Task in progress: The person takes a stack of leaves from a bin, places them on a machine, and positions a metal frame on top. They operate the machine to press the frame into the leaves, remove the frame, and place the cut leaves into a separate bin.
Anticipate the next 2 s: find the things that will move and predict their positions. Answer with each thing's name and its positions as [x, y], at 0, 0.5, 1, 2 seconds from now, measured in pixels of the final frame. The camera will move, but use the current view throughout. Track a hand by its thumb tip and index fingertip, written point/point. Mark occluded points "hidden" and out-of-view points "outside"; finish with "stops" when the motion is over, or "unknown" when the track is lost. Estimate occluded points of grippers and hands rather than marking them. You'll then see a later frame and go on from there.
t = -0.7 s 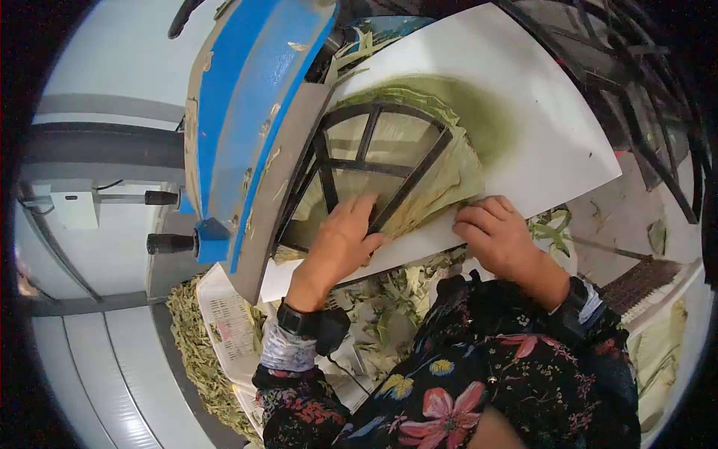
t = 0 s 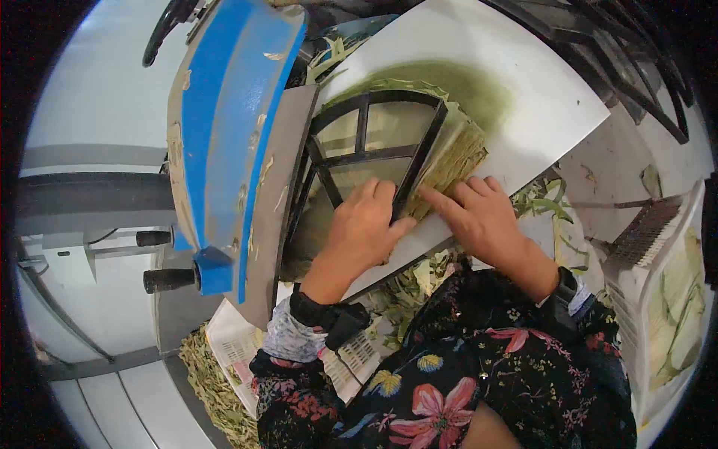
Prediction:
black fan-shaped metal frame: [350, 171] [345, 178] [331, 196] [392, 110]
stack of green leaves: [387, 168] [379, 185] [324, 220] [324, 220]
blue press swing arm: [233, 146] [233, 146] [239, 158] [200, 188]
left hand: [401, 216]/[387, 198] [351, 229]/[345, 208] [159, 269]/[136, 290] [377, 292]/[351, 274]
right hand: [454, 217]/[432, 192] [444, 219]/[429, 188] [366, 174]/[354, 152] [428, 85]/[430, 76]

